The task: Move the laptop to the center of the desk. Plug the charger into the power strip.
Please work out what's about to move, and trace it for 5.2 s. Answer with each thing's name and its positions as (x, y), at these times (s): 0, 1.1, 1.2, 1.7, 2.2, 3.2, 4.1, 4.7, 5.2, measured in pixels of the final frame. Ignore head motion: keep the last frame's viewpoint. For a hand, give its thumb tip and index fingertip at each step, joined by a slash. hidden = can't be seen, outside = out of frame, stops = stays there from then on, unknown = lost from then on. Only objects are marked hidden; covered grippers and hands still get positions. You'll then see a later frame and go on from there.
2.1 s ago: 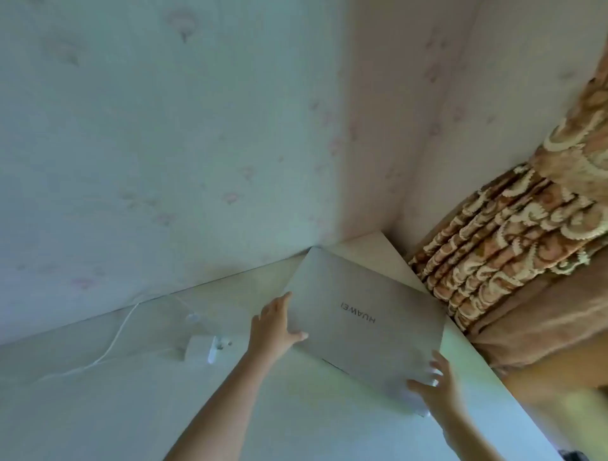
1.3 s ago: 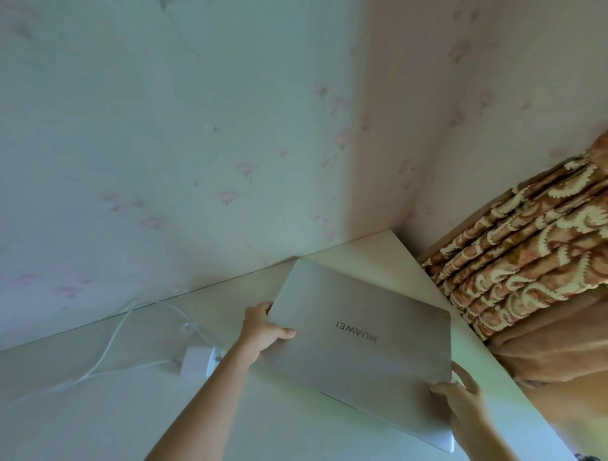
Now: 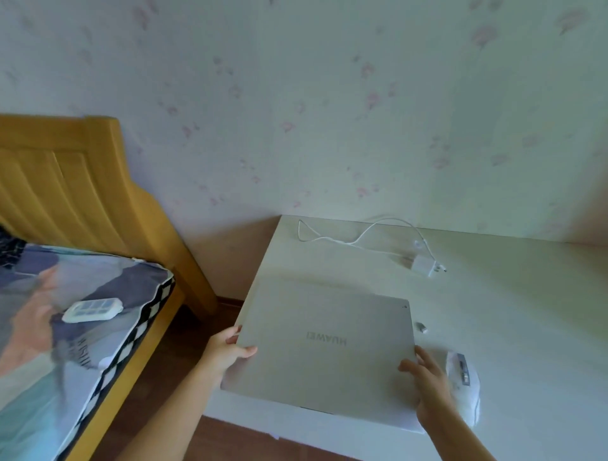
white charger adapter: (424, 265) (424, 265) (424, 265) (424, 265) (403, 276) (145, 265) (86, 299) (103, 310) (102, 314)
white charging cable: (353, 240) (353, 240) (353, 240) (353, 240) (349, 241) (241, 264) (110, 351) (122, 356) (118, 362)
left hand: (257, 352)/(252, 333) (318, 315)/(308, 269) (337, 318)/(335, 268) (362, 310)/(357, 294) (361, 306)/(358, 287) (154, 282)/(140, 255) (87, 299)/(89, 302) (93, 338)/(105, 312) (102, 334)/(105, 305)
right hand: (401, 371)/(406, 347) (404, 320)/(409, 301) (408, 308)/(412, 289) (412, 275)/(418, 253) (398, 294)/(401, 272) (125, 278)/(138, 255) (81, 298)/(83, 296) (95, 313)/(105, 303) (101, 311)/(107, 311)

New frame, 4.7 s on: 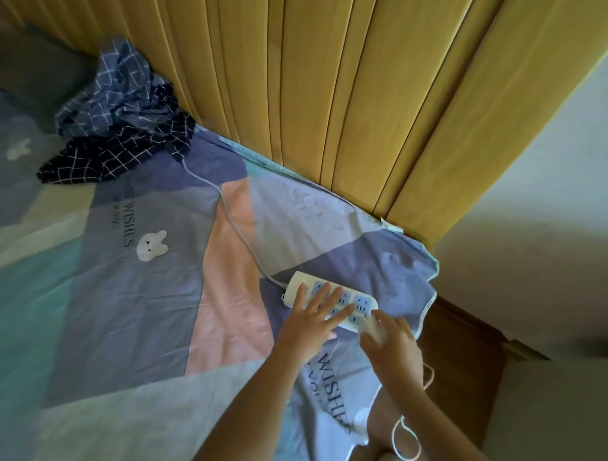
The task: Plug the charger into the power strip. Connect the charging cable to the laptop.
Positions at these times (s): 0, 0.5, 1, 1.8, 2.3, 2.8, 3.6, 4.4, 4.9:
white charger adapter: (371, 328) (354, 324) (350, 320) (368, 322) stops
white charging cable: (404, 432) (383, 428) (378, 427) (556, 425) (559, 331) (532, 316) outside (607, 374) (558, 360)
left hand: (325, 349)/(344, 309) (335, 345)/(346, 299) (333, 333)/(340, 307) (462, 377)/(478, 338) (603, 375)/outside (583, 378)/outside outside outside outside
right hand: (365, 334)/(373, 314) (359, 322)/(364, 322) (358, 317)/(360, 314) (473, 382)/(490, 345) outside/(601, 385) outside outside outside outside

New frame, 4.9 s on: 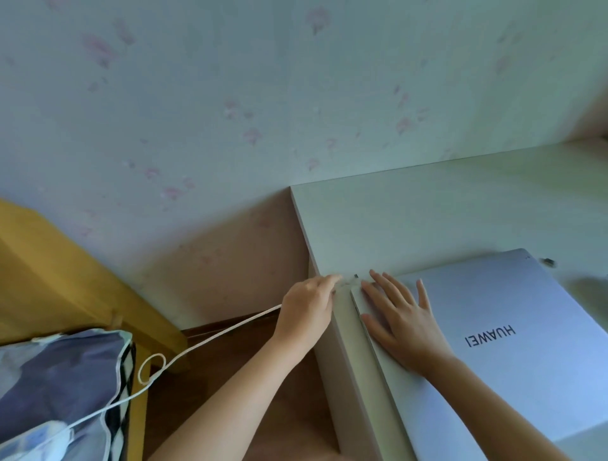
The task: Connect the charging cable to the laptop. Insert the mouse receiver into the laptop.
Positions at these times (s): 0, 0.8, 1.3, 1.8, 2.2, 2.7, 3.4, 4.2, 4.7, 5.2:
white charging cable: (209, 339) (201, 354) (202, 349) (247, 326) stops
small USB mouse receiver: (548, 262) (548, 262) (548, 262) (548, 262) (548, 262) (553, 263) stops
left hand: (331, 292)/(337, 280) (341, 304)/(343, 299) (334, 303)/(336, 306) (425, 315)/(415, 275) (531, 296)/(507, 271) (551, 280)/(543, 253) (536, 247)/(531, 254) (535, 244)/(537, 252) (538, 239)/(535, 247) (556, 297)/(538, 260)
right hand: (366, 311)/(365, 285) (358, 327)/(356, 280) (358, 325)/(353, 283) (443, 313)/(441, 282) (549, 278)/(546, 263) (560, 265)/(555, 269) (561, 267)/(560, 267) (553, 265)/(553, 262) (552, 261)/(551, 261) (549, 273)/(543, 261)

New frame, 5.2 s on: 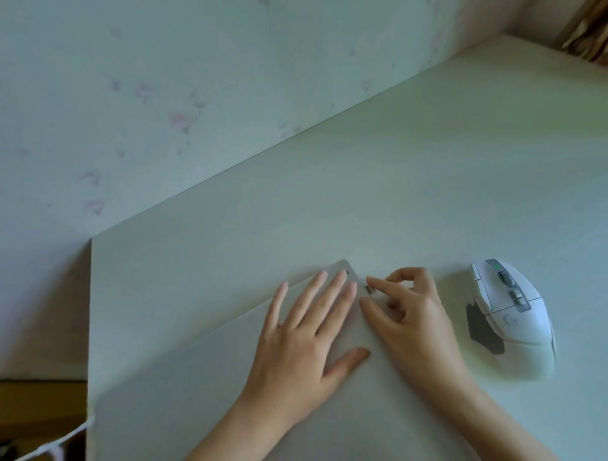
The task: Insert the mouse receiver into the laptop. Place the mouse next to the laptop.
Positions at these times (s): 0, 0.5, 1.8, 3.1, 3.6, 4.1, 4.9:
white wireless mouse: (513, 317) (513, 317) (499, 307) (502, 312) (444, 292) (434, 304) (473, 348)
left hand: (363, 342)/(349, 283) (371, 368)/(347, 297) (403, 318)/(378, 292) (487, 277)/(447, 228) (369, 325)/(337, 294) (371, 331)/(340, 284) (522, 391)/(444, 295)
right hand: (364, 299)/(364, 278) (349, 325)/(356, 284) (479, 322)/(494, 273) (526, 292)/(481, 276) (422, 311)/(422, 261) (426, 324)/(415, 283) outside

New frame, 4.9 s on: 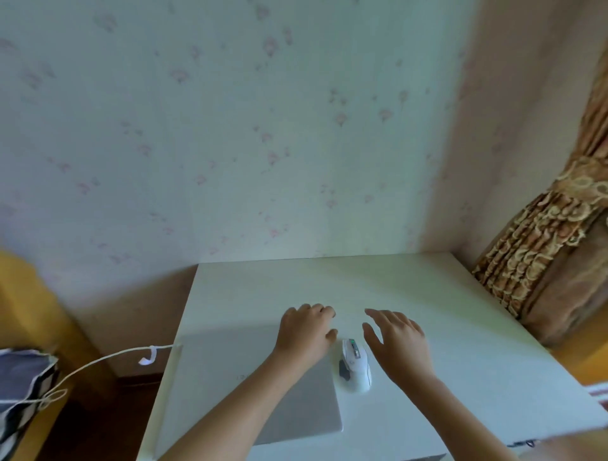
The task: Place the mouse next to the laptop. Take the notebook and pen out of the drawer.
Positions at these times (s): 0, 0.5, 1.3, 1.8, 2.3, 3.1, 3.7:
left hand: (336, 323)/(333, 309) (370, 318)/(363, 303) unknown
right hand: (368, 332)/(370, 324) (410, 336)/(414, 310) unknown

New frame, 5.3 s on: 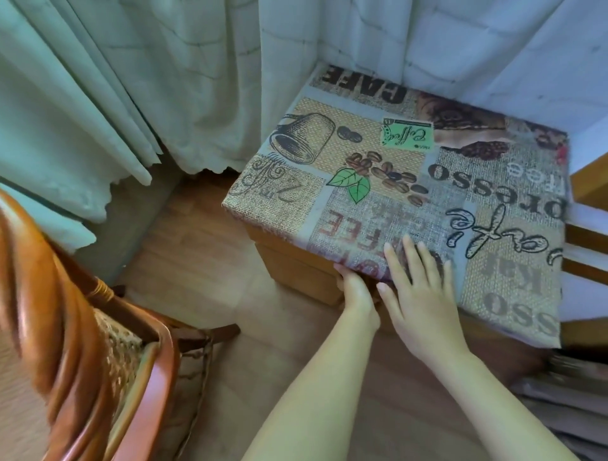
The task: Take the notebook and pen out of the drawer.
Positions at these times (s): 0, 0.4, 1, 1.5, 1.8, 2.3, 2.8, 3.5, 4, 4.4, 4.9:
wooden cabinet drawer: (351, 280) (355, 288) (361, 302) (365, 305) (367, 316) (361, 336) (349, 349) stops
brown notebook with pen: hidden hidden (371, 302) (371, 302) (371, 302) (371, 302) (371, 302) (347, 301) (346, 308) (342, 335) outside

